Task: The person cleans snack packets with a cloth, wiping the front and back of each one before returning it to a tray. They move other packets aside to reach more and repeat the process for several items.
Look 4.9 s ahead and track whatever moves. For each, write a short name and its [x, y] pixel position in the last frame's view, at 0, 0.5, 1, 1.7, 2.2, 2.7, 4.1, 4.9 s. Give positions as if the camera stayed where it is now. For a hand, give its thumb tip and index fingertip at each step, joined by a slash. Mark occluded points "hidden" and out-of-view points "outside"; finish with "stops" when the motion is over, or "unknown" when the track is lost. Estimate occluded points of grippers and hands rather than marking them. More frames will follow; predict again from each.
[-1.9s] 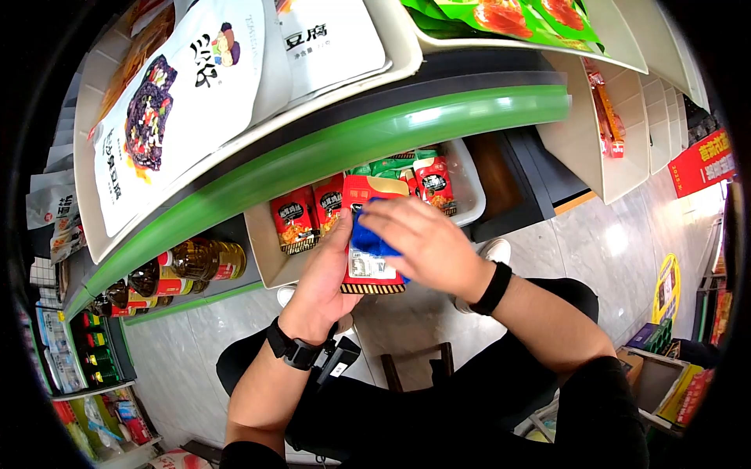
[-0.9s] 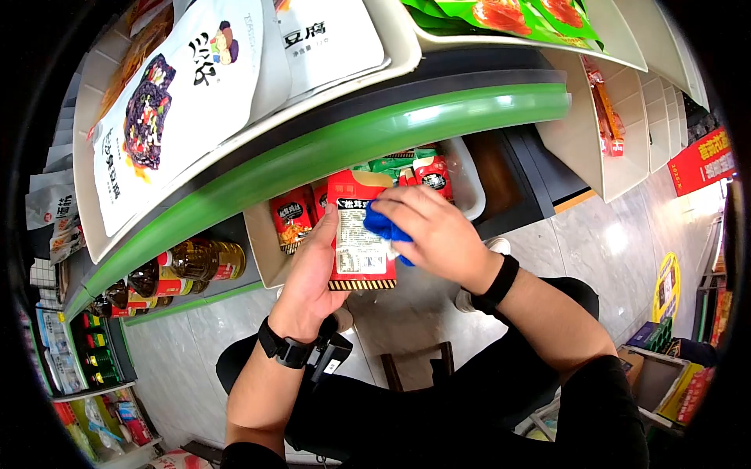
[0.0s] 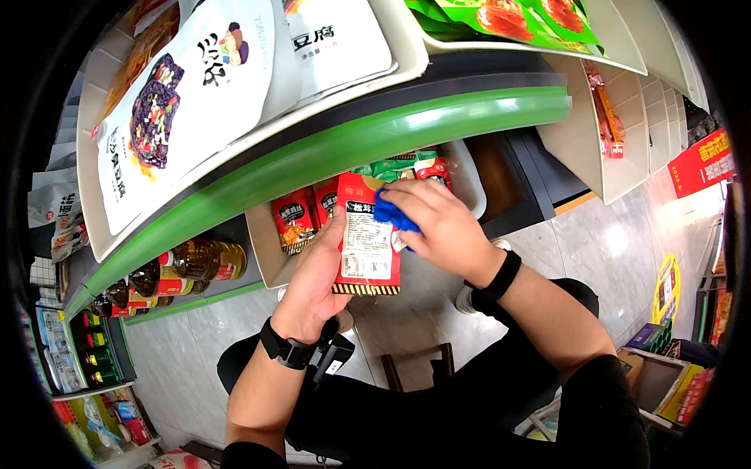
blue cleaning cloth: [394, 213] [366, 275] [408, 201] [365, 272] [370, 247] [409, 232] [423, 239] [421, 235]
red snack packet: [367, 234] [354, 226] [375, 240] [366, 226] [377, 235] [377, 248] [375, 214] [335, 211]
left hand: [338, 207]/[371, 208] [324, 203]/[360, 202] [347, 210]/[379, 212] [337, 205]/[372, 207] [344, 211]/[380, 222] [350, 210]/[389, 223] [366, 229]/[351, 202] [328, 222]/[327, 206]
right hand: [406, 231]/[386, 194] [380, 297]/[357, 269] [411, 215]/[400, 184] [379, 289]/[354, 261] [383, 277]/[363, 236] [406, 222]/[397, 184] [397, 211]/[396, 209] [397, 209]/[404, 212]

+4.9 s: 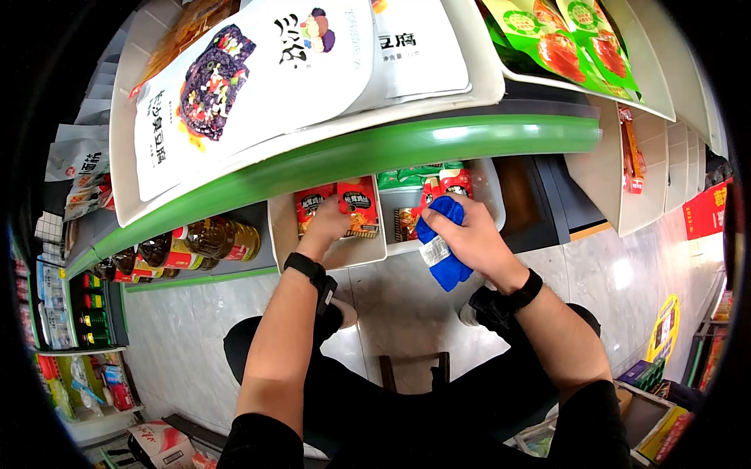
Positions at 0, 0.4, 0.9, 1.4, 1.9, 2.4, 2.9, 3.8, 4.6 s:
left hand: [349, 218]/[350, 201] [351, 210]/[344, 196] [350, 208]/[348, 198] [348, 203]/[348, 195] [345, 206]/[345, 203] [344, 206]/[345, 201] [331, 214]/[327, 201] [331, 228]/[335, 217] [333, 230]/[336, 208]

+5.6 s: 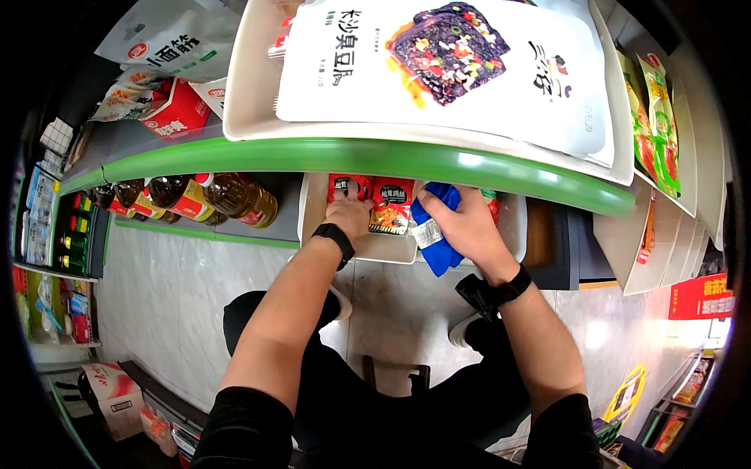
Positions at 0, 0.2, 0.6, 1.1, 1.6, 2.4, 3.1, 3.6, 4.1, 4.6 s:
blue cleaning cloth: [435, 229] [437, 230] [447, 232] [458, 232] [500, 231] [495, 232] [492, 215] [501, 261] [498, 294] [513, 250]
red snack packet: hidden hidden hidden hidden hidden hidden hidden [470, 204] [446, 228] [434, 239]
left hand: [361, 216]/[369, 207] [359, 214]/[365, 205] [360, 209]/[365, 196] [357, 211]/[369, 191] [372, 184]/[376, 166] [442, 208]/[452, 199] [428, 207]/[436, 197] [436, 231]/[433, 229] [444, 214]/[453, 205] [437, 234]/[439, 214]
right hand: [421, 195]/[423, 184] [424, 195]/[425, 188] [434, 198]/[437, 191] [448, 199]/[451, 190] [500, 187]/[504, 171] [479, 190]/[483, 179] [499, 172]/[501, 167] [524, 207]/[505, 208] [526, 249]/[506, 251] [557, 224]/[537, 216]

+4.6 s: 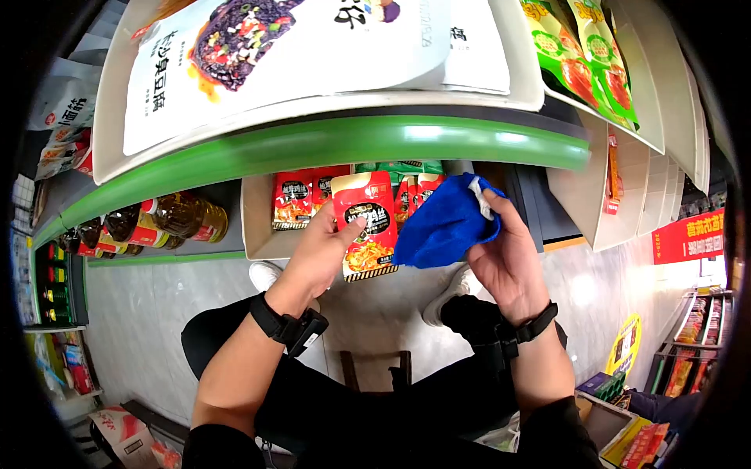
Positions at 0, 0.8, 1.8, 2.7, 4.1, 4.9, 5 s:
blue cleaning cloth: [448, 223] [386, 251] [339, 274] [341, 294] [369, 262] [358, 296] [376, 281]
red snack packet: [365, 225] [370, 260] [344, 247] [337, 242] [349, 259] [332, 238] [323, 229]
left hand: [365, 219]/[367, 198] [377, 242]/[392, 228] [315, 220]/[350, 227] [306, 208]/[343, 215] [323, 217]/[357, 224] [297, 203]/[330, 203] [288, 198]/[321, 198]
right hand: [495, 186]/[471, 181] [391, 283]/[386, 226] [355, 308]/[332, 272] [360, 321]/[338, 293] [387, 287]/[371, 245] [371, 303]/[354, 280] [382, 288]/[371, 263]

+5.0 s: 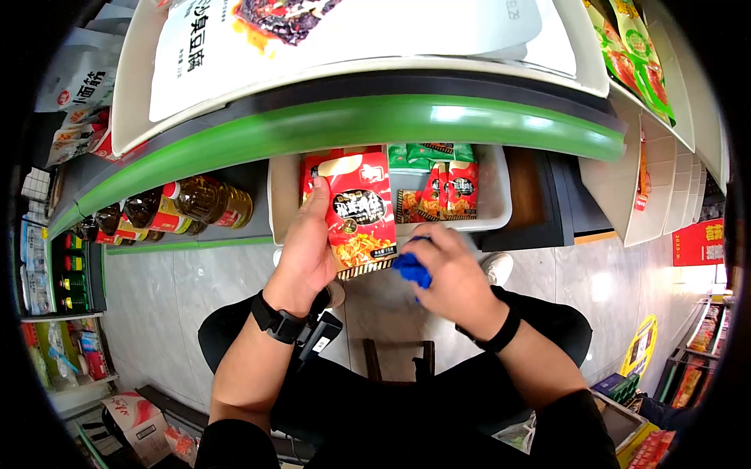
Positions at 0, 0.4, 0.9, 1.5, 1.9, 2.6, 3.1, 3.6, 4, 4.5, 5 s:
blue cleaning cloth: [412, 267] [404, 298] [416, 285] [400, 267] [397, 277] [392, 285] [436, 236] [391, 285] [376, 305] [446, 221] [381, 304]
red snack packet: [358, 213] [381, 240] [397, 233] [415, 221] [414, 221] [411, 231] [405, 244] [403, 232] [394, 231] [406, 244] [390, 226]
left hand: [321, 180]/[355, 181] [365, 205]/[364, 199] [402, 227]/[398, 196] [384, 223]/[418, 223] [385, 217]/[420, 221] [382, 217]/[417, 228] [389, 219]/[423, 220] [377, 215]/[411, 225] [366, 204]/[408, 211] [388, 214]/[423, 215] [359, 200]/[403, 204]
right hand: [417, 275]/[408, 249] [386, 288]/[391, 252] [403, 261]/[404, 232] [395, 290]/[397, 228] [403, 301]/[383, 254] [399, 308]/[372, 271] [436, 253]/[433, 207] [400, 312]/[373, 276] [377, 337]/[356, 306] [436, 249]/[436, 202] [385, 329]/[360, 304]

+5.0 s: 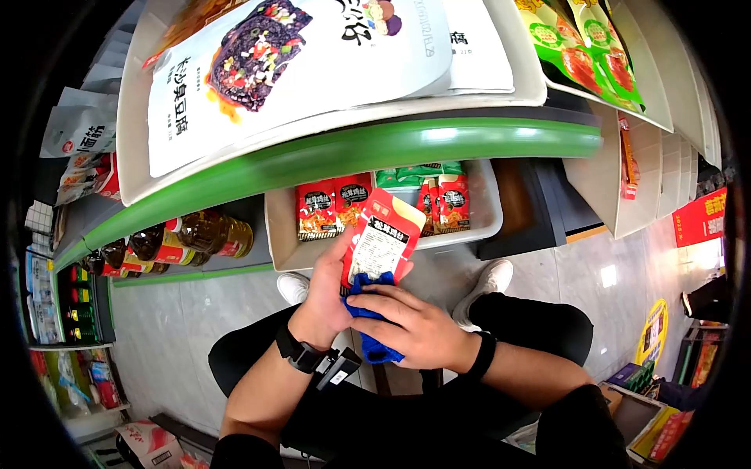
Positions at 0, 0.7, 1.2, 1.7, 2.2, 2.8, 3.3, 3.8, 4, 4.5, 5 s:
blue cleaning cloth: [375, 320] [414, 266] [381, 332] [410, 314] [424, 291] [429, 278] [440, 280] [442, 283] [440, 277] [442, 257] [420, 243]
red snack packet: [379, 246] [390, 258] [377, 252] [389, 246] [391, 231] [327, 209] [352, 197] [353, 198] [351, 200] [344, 204] [344, 204]
left hand: [348, 225]/[390, 224] [382, 236]/[410, 235] [362, 226]/[392, 228] [404, 249]/[371, 204] [378, 253]/[364, 208] [312, 214]/[307, 187] [354, 201]/[349, 197] [359, 200]/[354, 201] [370, 187]/[367, 176] [415, 240]/[419, 226] [376, 246]/[378, 227]
right hand: [382, 343]/[355, 321] [419, 280]/[404, 244] [389, 340]/[365, 314] [387, 303]/[388, 279] [402, 272]/[401, 258] [410, 258]/[412, 251] [425, 257]/[427, 250] [425, 259]/[427, 252] [420, 254]/[423, 246] [432, 232]/[431, 226] [434, 208]/[433, 205]

